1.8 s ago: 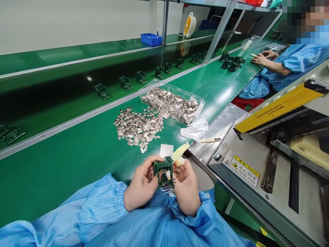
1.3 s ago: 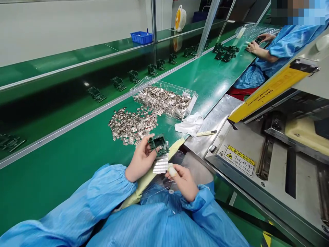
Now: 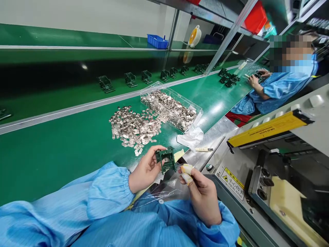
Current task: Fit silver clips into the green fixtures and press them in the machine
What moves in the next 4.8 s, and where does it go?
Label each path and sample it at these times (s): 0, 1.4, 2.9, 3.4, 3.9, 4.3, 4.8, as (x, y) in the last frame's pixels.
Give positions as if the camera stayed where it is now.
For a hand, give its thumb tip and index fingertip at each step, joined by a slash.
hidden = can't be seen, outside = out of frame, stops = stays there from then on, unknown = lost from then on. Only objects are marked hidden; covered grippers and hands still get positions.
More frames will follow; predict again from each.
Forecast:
green plastic fixture: (166, 160) (199, 191) outside hidden hidden hidden hidden
green plastic fixture: hidden outside (213, 190) (149, 128) (91, 87) (99, 86) (99, 86)
green plastic fixture: (4, 115) (4, 115) (4, 115) (4, 115) (4, 115) outside (59, 136)
left hand: (166, 161)/(166, 151) (195, 195)/(208, 176) (216, 208)/(222, 183) (139, 140)/(145, 117) (91, 88)/(75, 76) (23, 93)/(5, 85) (84, 137)/(78, 125)
right hand: (185, 177)/(179, 177) (199, 210)/(209, 176) unknown

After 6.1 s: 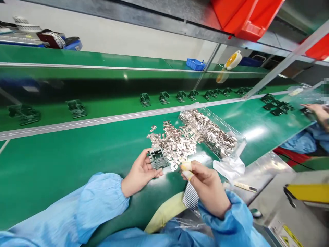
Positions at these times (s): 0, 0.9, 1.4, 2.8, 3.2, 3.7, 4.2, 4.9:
green plastic fixture: (158, 158) (199, 199) (194, 202) (199, 182) (203, 184) (201, 185) (199, 182) (206, 197)
white sticker sheet: (191, 196) (191, 196) (191, 196) (192, 196) (192, 201) (190, 202) (196, 202) (201, 186)
left hand: (163, 169)/(154, 151) (199, 204)/(202, 189) (197, 204)/(196, 189) (210, 195)/(201, 180) (213, 192)/(208, 179) (209, 193)/(207, 180) (209, 190)/(203, 177) (210, 200)/(213, 189)
right hand: (184, 172)/(180, 174) (207, 209)/(217, 204) (203, 204)/(208, 195) (206, 206)/(195, 211) (199, 207)/(195, 213) (196, 212)/(195, 219) (207, 224)/(200, 223) (218, 208)/(215, 202)

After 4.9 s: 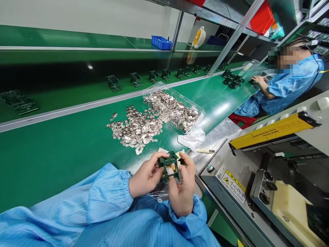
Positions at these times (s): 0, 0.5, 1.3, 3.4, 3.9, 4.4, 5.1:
green plastic fixture: (320, 223) (320, 223) (320, 223) (193, 179) (146, 135) (101, 84) (108, 84)
green plastic fixture: (170, 167) (170, 170) (204, 201) (291, 211) hidden hidden hidden
green plastic fixture: (20, 102) (20, 102) (20, 102) (20, 102) (20, 102) (20, 102) (3, 80)
left hand: (166, 168)/(169, 159) (166, 173)/(171, 163) (213, 205)/(222, 198) (204, 185)/(212, 177) (134, 139)/(141, 119) (103, 86)/(90, 75) (60, 105)/(34, 90)
right hand: (174, 173)/(171, 168) (173, 172)/(176, 164) (220, 204)/(222, 192) outside unknown

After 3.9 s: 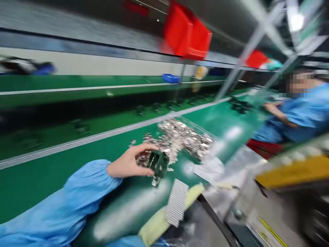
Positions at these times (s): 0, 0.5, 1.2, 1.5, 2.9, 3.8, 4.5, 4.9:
green plastic fixture: (158, 164) (120, 114) (127, 113) stops
green plastic fixture: (81, 127) (81, 127) (59, 119) hidden (176, 203) (183, 206) (189, 197) (187, 195)
white sticker sheet: (176, 202) (176, 202) (176, 202) (176, 202) (176, 202) (176, 202) (175, 216) (173, 215)
left hand: (150, 170)/(156, 149) (122, 116)/(113, 108) (86, 133)/(70, 121) unknown

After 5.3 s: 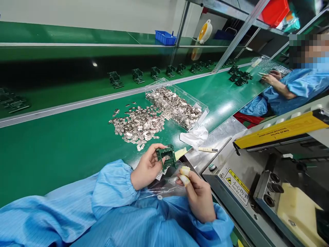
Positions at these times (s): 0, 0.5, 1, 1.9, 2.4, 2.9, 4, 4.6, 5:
green plastic fixture: hidden outside outside outside outside outside (213, 187) (191, 139) (93, 83)
green plastic fixture: (166, 158) (170, 162) (173, 166) (179, 173) (215, 203) outside hidden hidden hidden
left hand: (167, 158)/(165, 149) (168, 163)/(169, 153) (167, 168)/(172, 159) (175, 176)/(177, 165) (218, 209)/(220, 189) outside (215, 203)/(226, 187) (178, 151)/(190, 127) (98, 82)/(84, 72)
right hand: (181, 178)/(177, 175) (175, 168)/(172, 164) (171, 168)/(173, 167) (179, 172)/(181, 173) (211, 226)/(229, 188) outside unknown

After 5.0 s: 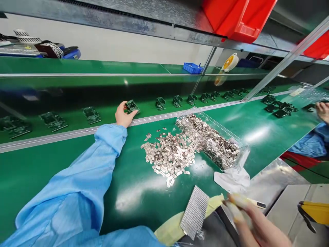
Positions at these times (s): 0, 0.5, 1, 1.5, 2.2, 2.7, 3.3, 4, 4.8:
green plastic fixture: (132, 107) (143, 105) stops
green plastic fixture: (91, 115) (91, 115) (119, 146) (127, 171) (176, 221) (174, 224) outside (208, 213) (213, 226)
white sticker sheet: (195, 211) (195, 211) (195, 211) (195, 211) (195, 211) (195, 211) (195, 211) (194, 229) (198, 238)
left hand: (138, 109)/(129, 100) (106, 109)/(90, 98) (131, 149)/(127, 136) (128, 182)/(128, 159) (173, 230)/(174, 205) (171, 223)/(172, 208) (189, 246)/(187, 225) (202, 212)/(202, 195) (210, 225)/(203, 203)
right hand: (235, 207)/(232, 194) (170, 137)/(166, 136) (175, 152)/(176, 153) (176, 215)/(176, 215) (180, 228)/(178, 225) (177, 229)/(180, 222) outside/(198, 245) (195, 229)/(191, 235) (197, 240)/(196, 240)

